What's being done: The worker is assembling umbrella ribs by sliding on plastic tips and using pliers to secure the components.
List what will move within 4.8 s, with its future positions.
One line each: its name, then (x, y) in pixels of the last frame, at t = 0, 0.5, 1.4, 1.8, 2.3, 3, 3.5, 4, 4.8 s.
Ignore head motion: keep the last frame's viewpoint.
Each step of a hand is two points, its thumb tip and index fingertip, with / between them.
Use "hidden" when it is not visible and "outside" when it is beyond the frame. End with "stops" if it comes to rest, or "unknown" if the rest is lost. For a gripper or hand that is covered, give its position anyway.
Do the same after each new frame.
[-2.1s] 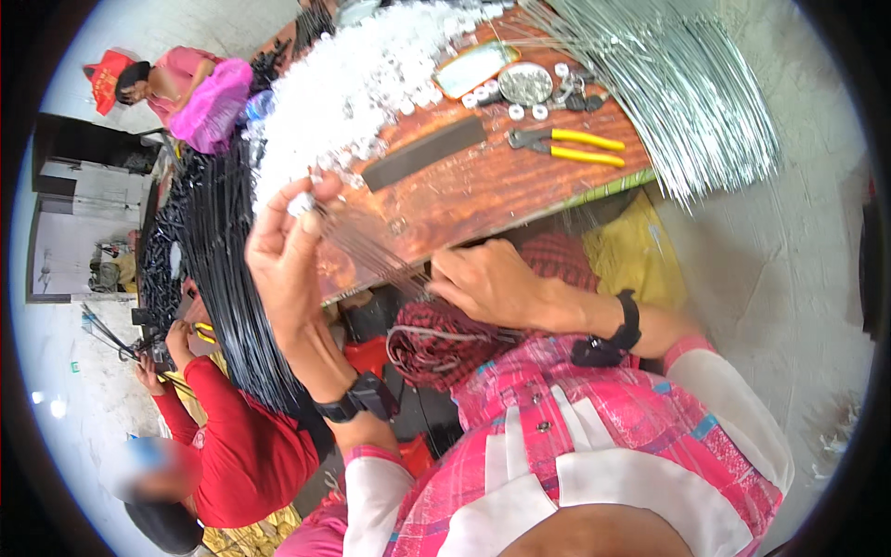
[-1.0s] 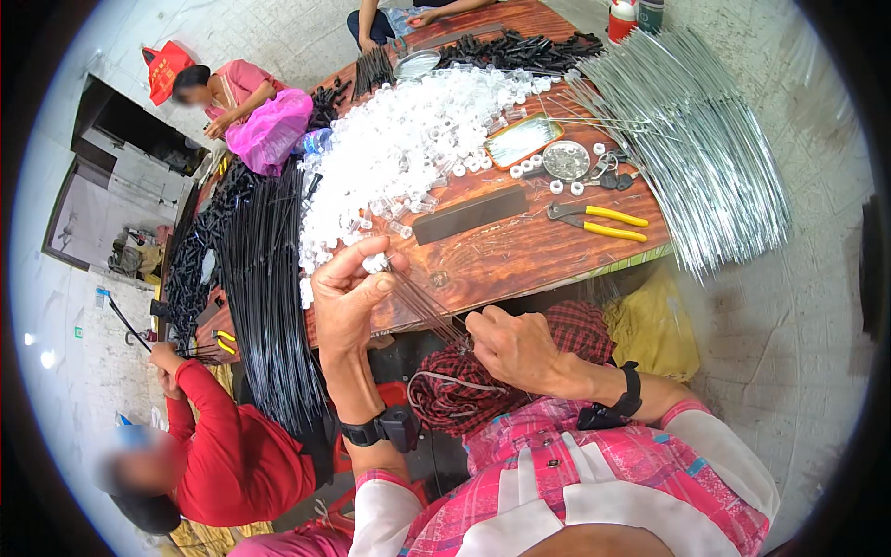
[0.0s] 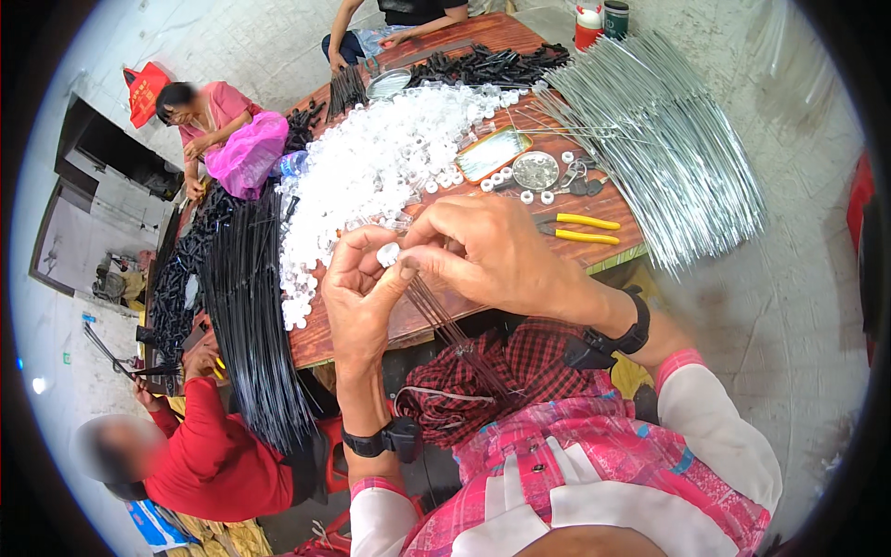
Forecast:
yellow-handled pliers: (568, 226) (568, 226) (562, 224) (546, 234) (490, 247) (481, 255) (493, 276) (484, 267) (487, 275)
left hand: (409, 264)/(388, 235) (419, 266)/(397, 239) (384, 260)/(427, 217) (397, 259)/(428, 234) (412, 260)/(419, 224) (412, 258)/(410, 225) (420, 257)/(434, 231) (409, 269)/(421, 234) (410, 270)/(422, 236)
right hand: (416, 257)/(416, 232) (432, 243)/(432, 259) (579, 244)/(584, 224) (555, 245)/(558, 266) (517, 274)/(511, 243) (499, 287)/(503, 252) (519, 251)/(534, 316) (520, 278)/(532, 290) (546, 331)/(535, 325)

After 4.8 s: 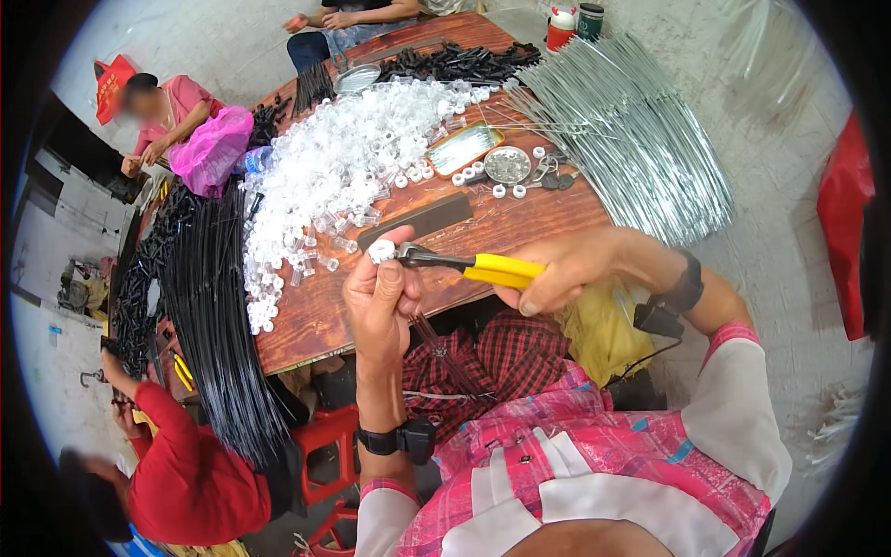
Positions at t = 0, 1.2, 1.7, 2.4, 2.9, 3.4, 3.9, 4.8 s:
bundle of umbrella ribs with white plastic hub: (425, 330) (426, 328) (421, 331) (423, 323) (420, 327) (428, 315) (424, 315) (461, 309)
yellow-handled pliers: (471, 266) (458, 277) (440, 292) (463, 282) (504, 144) (486, 162) (490, 155) (502, 192)
left hand: (390, 262)/(401, 228) (368, 267)/(390, 230) (352, 272)/(381, 235) (341, 253)/(380, 209) (347, 268)/(379, 228) (358, 254)/(390, 219) (362, 250)/(399, 218) (452, 221)/(465, 213)
right hand: (532, 322)/(518, 317) (493, 294)/(465, 300) (456, 300)/(442, 324) (478, 294)/(479, 306) (511, 162)/(520, 160) (507, 170)/(508, 165) (504, 166)/(507, 158) (470, 210)/(477, 196)

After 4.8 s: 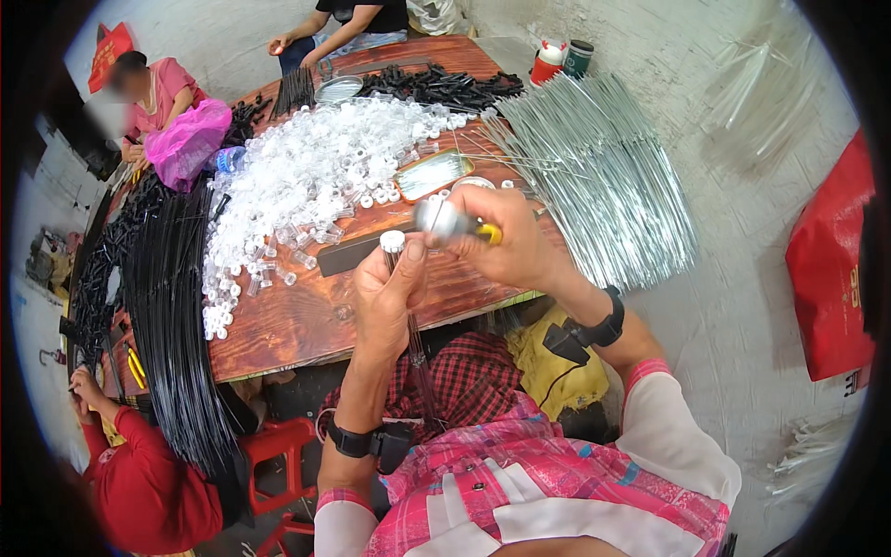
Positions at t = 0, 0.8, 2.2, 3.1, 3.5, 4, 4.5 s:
bundle of umbrella ribs with white plastic hub: (415, 338) (416, 368) (396, 344) (407, 341) stops
yellow-handled pliers: (466, 226) (445, 295) (426, 258) (422, 208) stops
left hand: (413, 250)/(427, 241) (412, 268)/(413, 268) (387, 252)/(383, 263) (370, 255)/(390, 224) (372, 260)/(389, 226) stops
right hand: (433, 241)/(441, 226) (442, 282)/(441, 259) (417, 273)/(419, 256) (398, 248)/(382, 237) (399, 247)/(381, 239) (398, 245)/(401, 262) (399, 249)/(385, 248)

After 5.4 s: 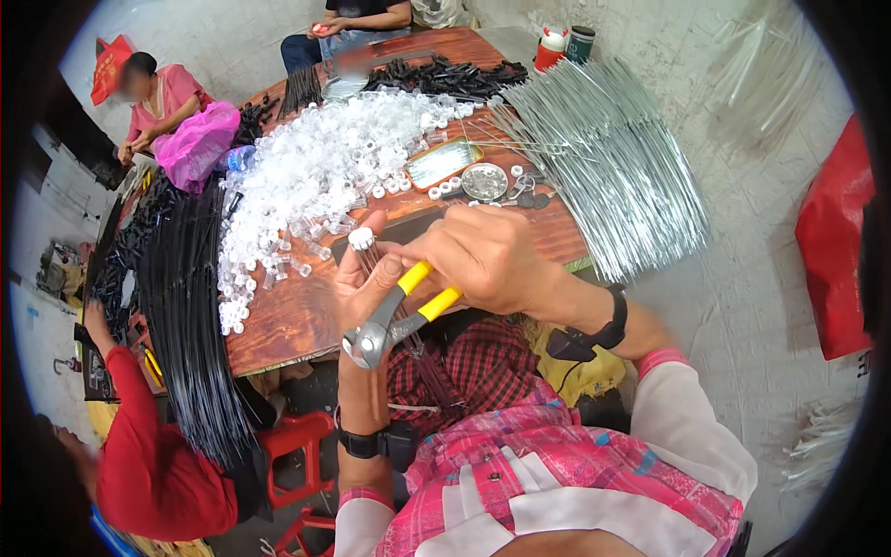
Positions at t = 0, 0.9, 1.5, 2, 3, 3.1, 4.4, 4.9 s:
bundle of umbrella ribs with white plastic hub: (416, 348) (406, 348) (408, 359) (411, 361) (409, 372) (410, 372) (406, 369) (378, 346)
yellow-handled pliers: (411, 299) (447, 281) (447, 307) (451, 318) (446, 328) (445, 328) (438, 323) (423, 348)
left hand: (397, 263)/(380, 219) (401, 294)/(383, 231) (397, 315)/(386, 250) (404, 321)/(381, 259) (398, 328)/(379, 271) (396, 327)/(378, 271) (393, 320)/(370, 277) (383, 310)/(363, 273)
right hand: (425, 272)/(431, 254) (461, 307)/(458, 311) (471, 331)/(472, 355) (467, 342)/(473, 355) (451, 343)/(475, 374) (448, 343)/(470, 376) (448, 344)/(469, 367) (432, 349)/(439, 395)

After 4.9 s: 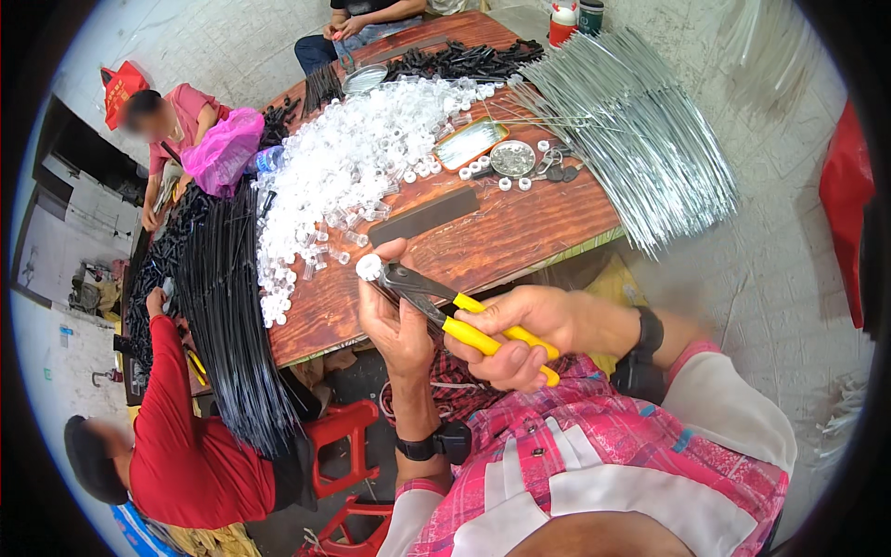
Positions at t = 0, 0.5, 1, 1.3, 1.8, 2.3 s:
bundle of umbrella ribs with white plastic hub: (411, 315) (431, 330) (441, 334) (438, 328) (444, 325) (448, 320)
yellow-handled pliers: (454, 312) (497, 312) (474, 242) (456, 242) (437, 238) (447, 192)
left hand: (414, 279)/(392, 245) (406, 272)/(388, 235) (426, 274)/(400, 232) (422, 275)/(397, 231) (419, 272)/(398, 229) (400, 260)/(405, 217)
right hand: (463, 312)/(472, 357) (500, 327)/(509, 354) (488, 270)/(493, 270) (458, 268)/(454, 244) (444, 266)/(441, 250) (427, 234)/(408, 234)

